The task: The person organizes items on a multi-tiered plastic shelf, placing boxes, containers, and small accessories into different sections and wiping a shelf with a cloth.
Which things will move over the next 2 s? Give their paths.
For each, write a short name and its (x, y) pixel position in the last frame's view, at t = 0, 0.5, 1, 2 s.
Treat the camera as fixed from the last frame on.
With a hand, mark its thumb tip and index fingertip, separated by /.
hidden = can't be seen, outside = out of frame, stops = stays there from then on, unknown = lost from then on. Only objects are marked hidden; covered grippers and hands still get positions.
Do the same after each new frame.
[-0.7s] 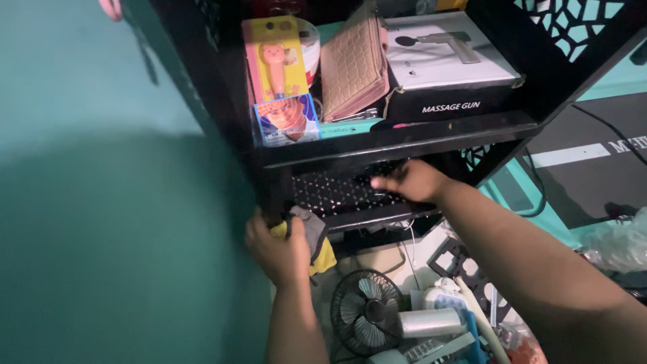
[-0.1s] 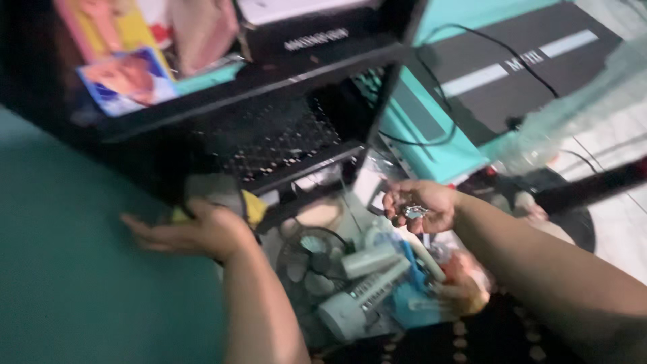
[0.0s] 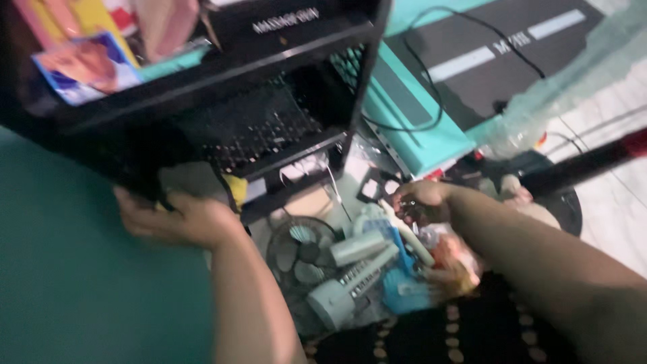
gray and yellow cloth: (200, 185) (219, 187) (233, 189) (229, 192)
bunch of small metal items: (410, 207) (424, 264) hidden hidden
left hand: (171, 193)/(108, 194) (182, 193)/(133, 190) (198, 180)/(134, 200) (194, 188)/(139, 192)
right hand: (393, 196)/(393, 208) (419, 246)/(412, 244) (355, 182)/(339, 172) (378, 182)/(371, 181)

